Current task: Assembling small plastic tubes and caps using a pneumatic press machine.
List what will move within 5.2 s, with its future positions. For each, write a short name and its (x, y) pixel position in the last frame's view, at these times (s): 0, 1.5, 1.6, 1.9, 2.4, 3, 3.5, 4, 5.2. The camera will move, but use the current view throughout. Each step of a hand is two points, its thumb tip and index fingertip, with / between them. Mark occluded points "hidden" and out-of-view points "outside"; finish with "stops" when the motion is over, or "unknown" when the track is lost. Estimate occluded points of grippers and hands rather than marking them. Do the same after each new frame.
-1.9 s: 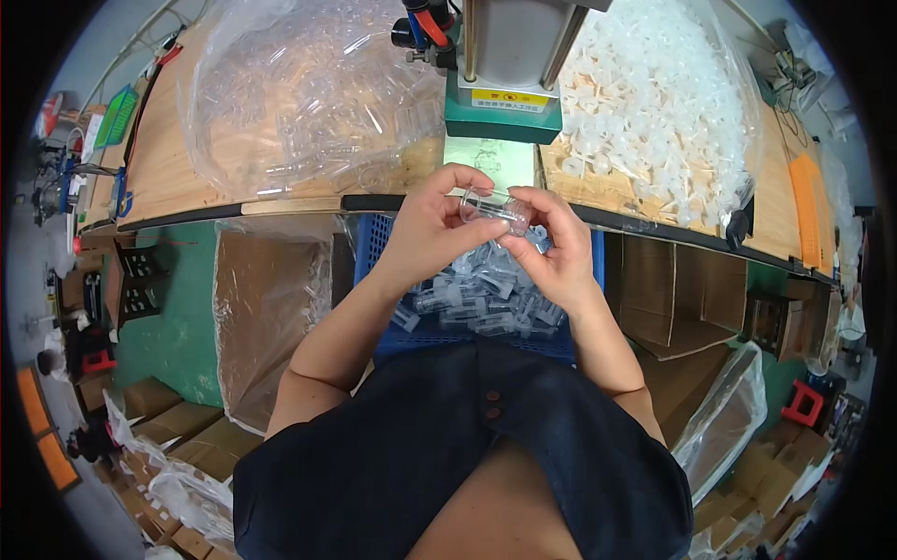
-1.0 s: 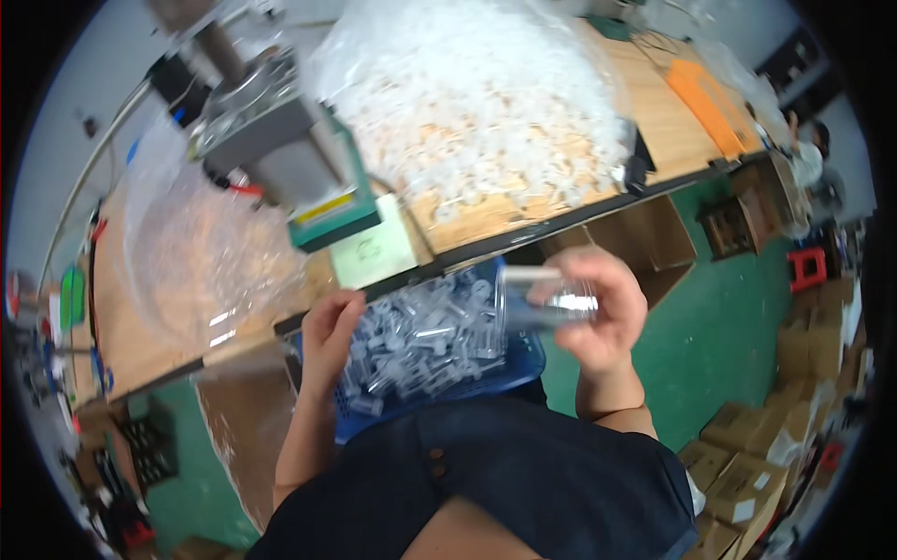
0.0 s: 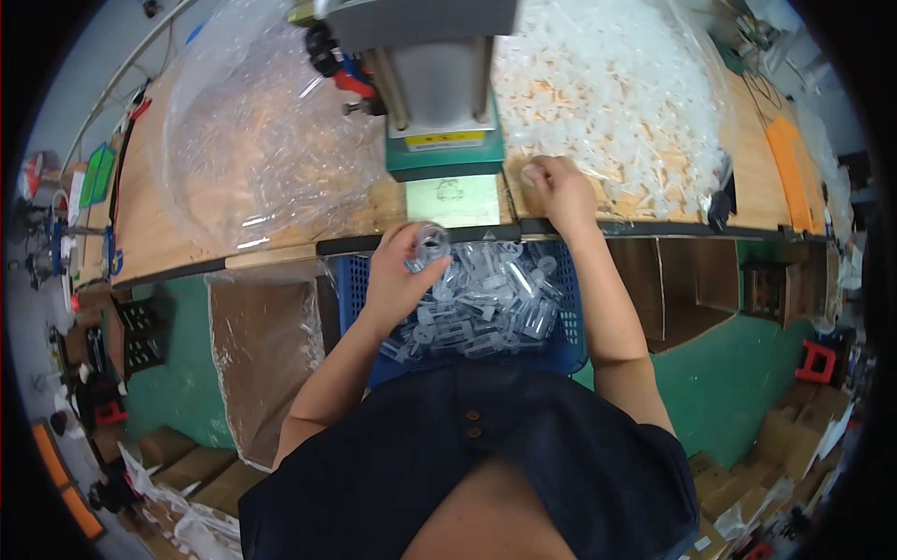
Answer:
clear plastic tube: hidden hidden hidden (426, 217) (436, 200) hidden hidden hidden hidden
white cap with stem: hidden (580, 172) (579, 173) (510, 208) (445, 194) hidden hidden hidden hidden
clear plastic tube: hidden hidden hidden hidden hidden (416, 214) (430, 201) hidden hidden
left hand: (441, 259)/(431, 230) (374, 217)/(366, 190) (364, 215)/(355, 190) (427, 235)/(425, 202) (453, 207)/(445, 184) (412, 234)/(405, 203) (454, 208)/(446, 186) (363, 186)/(367, 154) (347, 173)/(322, 168)
right hand: (532, 176)/(533, 167) (574, 174)/(576, 164) (570, 173)/(571, 162) (513, 190)/(499, 183) (510, 164)/(515, 152) (509, 192)/(496, 175) (523, 150)/(527, 130) (549, 153)/(545, 137) (555, 199)/(563, 175)

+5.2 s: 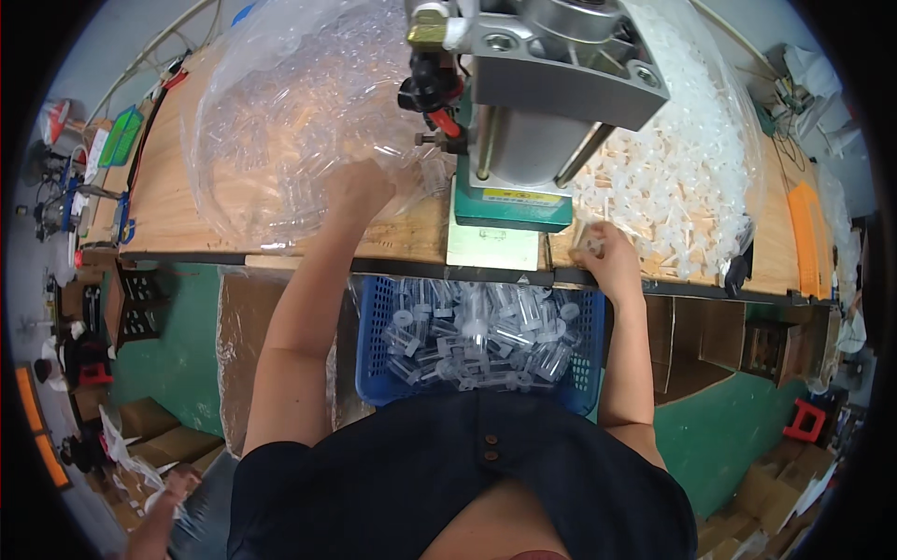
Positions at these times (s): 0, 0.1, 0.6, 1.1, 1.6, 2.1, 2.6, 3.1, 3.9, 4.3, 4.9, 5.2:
clear plastic tube: hidden (402, 174) (487, 241) (502, 248) (480, 238) hidden hidden hidden hidden hidden hidden hidden
white cap with stem: (591, 244) (596, 237) (560, 238) (515, 239) (488, 234) hidden hidden hidden hidden hidden hidden hidden
clear plastic tube: hidden hidden hidden hidden hidden hidden hidden (421, 188) (512, 279) hidden hidden hidden
white cap with stem: hidden hidden hidden hidden hidden hidden hidden (550, 243) (512, 270) hidden hidden hidden
clear plastic tube: hidden hidden hidden hidden hidden hidden hidden hidden hidden (376, 204) (488, 236) (509, 291)
white cap with stem: hidden hidden hidden hidden hidden hidden hidden hidden hidden (599, 219) (497, 233) (508, 279)
left hand: (394, 187)/(368, 177) (410, 190)/(389, 182) (493, 255)/(487, 226) (512, 263)/(509, 229) (484, 240)/(482, 208) (470, 245)/(466, 212) (501, 240)/(494, 215) (426, 202)/(428, 177) (479, 253)/(482, 227) (382, 220)/(383, 195) (505, 249)/(500, 216) (467, 230)/(460, 190)
right hand: (592, 252)/(604, 229) (596, 248)/(611, 225) (563, 209)/(563, 202) (543, 236)/(541, 222) (597, 222)/(601, 209) (550, 234)/(536, 226) (563, 214)/(565, 205) (561, 226)/(551, 218) (600, 197)/(611, 193) (595, 222)/(594, 214) (562, 200)/(567, 184) (598, 191)/(601, 188)

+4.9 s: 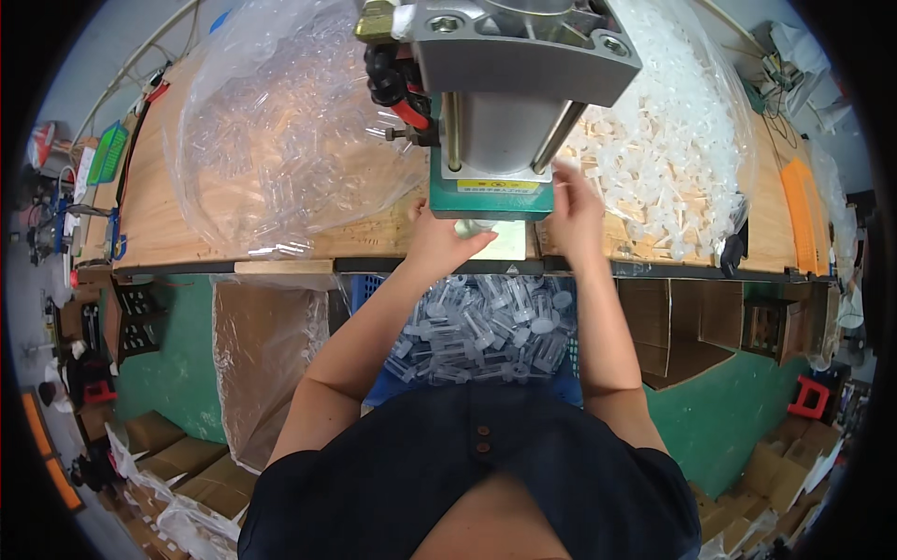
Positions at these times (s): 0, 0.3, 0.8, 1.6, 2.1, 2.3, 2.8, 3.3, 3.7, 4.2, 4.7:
clear plastic tube: (474, 228) (499, 283) hidden hidden hidden hidden hidden hidden hidden hidden hidden
white cap with stem: (482, 224) (497, 271) hidden hidden hidden hidden hidden hidden hidden hidden hidden
clear plastic tube: hidden hidden (466, 237) (483, 273) hidden hidden hidden hidden hidden hidden hidden
white cap with stem: hidden hidden (495, 230) (481, 266) hidden hidden hidden hidden hidden hidden hidden
white cap with stem: hidden hidden hidden (574, 183) (485, 227) hidden hidden hidden hidden hidden hidden
clear plastic tube: hidden hidden hidden hidden hidden hidden hidden (470, 235) (454, 226) hidden hidden
white cap with stem: hidden hidden hidden hidden hidden hidden (573, 188) (482, 228) hidden hidden hidden
left hand: (492, 241)/(485, 207) (451, 223)/(442, 183) (464, 252)/(456, 214) (357, 178)/(335, 148) (484, 246)/(483, 209) (487, 233)/(479, 199) (329, 185)/(317, 168) (482, 247)/(480, 210) (485, 230)/(472, 204) (270, 209)/(243, 184) (305, 162)/(285, 150)
right hand: (548, 187)/(552, 170) (585, 175)/(589, 172) (508, 236)/(505, 215) (577, 191)/(578, 182) (488, 243)/(492, 218) (537, 180)/(542, 165) (575, 194)/(570, 176) (483, 243)/(490, 213) (650, 182)/(658, 173) (699, 155)/(717, 162) (618, 170)/(632, 141)

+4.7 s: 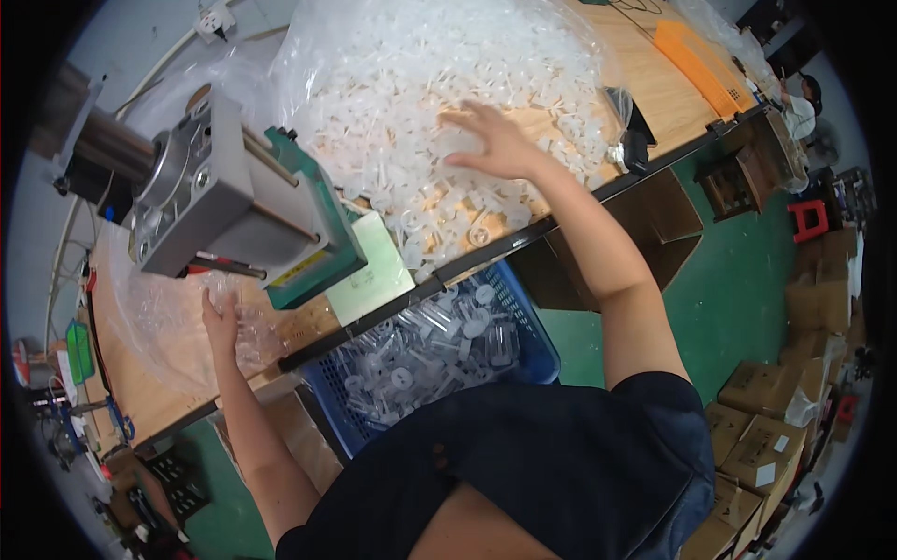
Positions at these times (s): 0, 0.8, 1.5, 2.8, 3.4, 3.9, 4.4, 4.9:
clear plastic tube: hidden (317, 319) (356, 281) hidden hidden hidden hidden hidden
white cap with stem: hidden (500, 183) (359, 273) hidden hidden hidden hidden hidden
clear plastic tube: hidden hidden hidden hidden hidden (330, 309) (382, 296) (366, 288)
white cap with stem: hidden hidden hidden hidden hidden (425, 264) (390, 285) (369, 280)
left hand: (225, 298)/(207, 295) (329, 313)/(306, 294) (371, 284)/(349, 263) (388, 305)/(366, 272) (334, 302)/(312, 273) (344, 318)/(328, 289) (402, 304)/(379, 277) (360, 287)/(344, 258)
right hand: (457, 154)/(458, 118) (498, 178)/(491, 178) (416, 250)/(422, 233) (385, 297)/(373, 264) (433, 260)/(422, 245) (418, 245)/(417, 268) (399, 242)/(393, 252) (420, 231)/(425, 222)

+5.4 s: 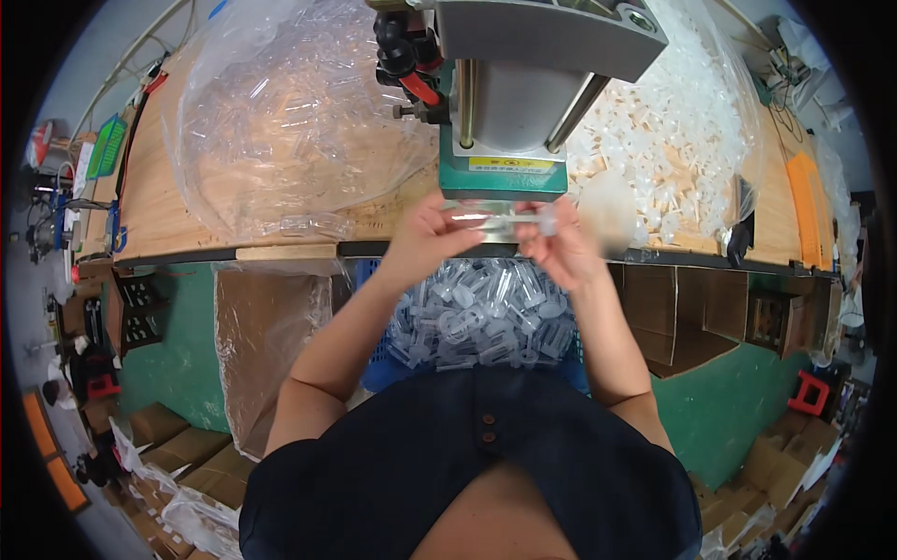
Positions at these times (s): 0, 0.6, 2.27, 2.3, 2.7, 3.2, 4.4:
clear plastic tube: hidden hidden hidden hidden hidden (316, 144) (499, 259)
white cap with stem: hidden hidden hidden hidden hidden (589, 198) (499, 250)
left hand: (478, 234)/(478, 197) (493, 226)/(490, 191) (472, 226)/(470, 193) (480, 229)/(479, 194) (493, 218)/(483, 187) (329, 153)/(312, 147) (442, 180)/(447, 147)
right hand: (556, 199)/(539, 191) (567, 220)/(574, 214) (534, 195)/(522, 189) (523, 198)/(513, 192) (577, 193)/(579, 185) (594, 187)/(579, 185) (568, 191)/(570, 190)

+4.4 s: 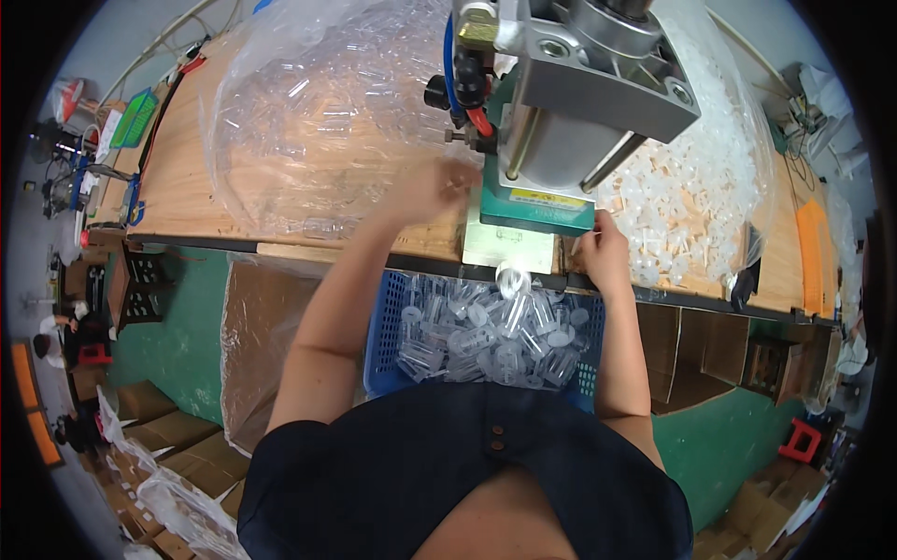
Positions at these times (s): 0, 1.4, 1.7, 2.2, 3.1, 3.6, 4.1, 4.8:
clear plastic tube: hidden hidden (458, 218) (493, 238) hidden hidden hidden hidden
clear plastic tube: hidden hidden hidden hidden hidden hidden (470, 255) (493, 233)
white cap with stem: hidden hidden hidden hidden hidden hidden (562, 260) (505, 229)
left hand: (464, 204)/(471, 172) (444, 191)/(451, 165) (470, 228)/(472, 197) (516, 251)/(509, 228) (481, 74)/(476, 48) (408, 125)/(408, 101) (468, 268)/(472, 224) (502, 248)/(502, 215)
right hand: (582, 224)/(585, 223) (595, 226)/(599, 223) (571, 252)/(575, 221) (588, 241)/(595, 229) (611, 262)/(616, 249) (612, 241)/(611, 230) (580, 251)/(565, 241) (570, 241)/(578, 234)

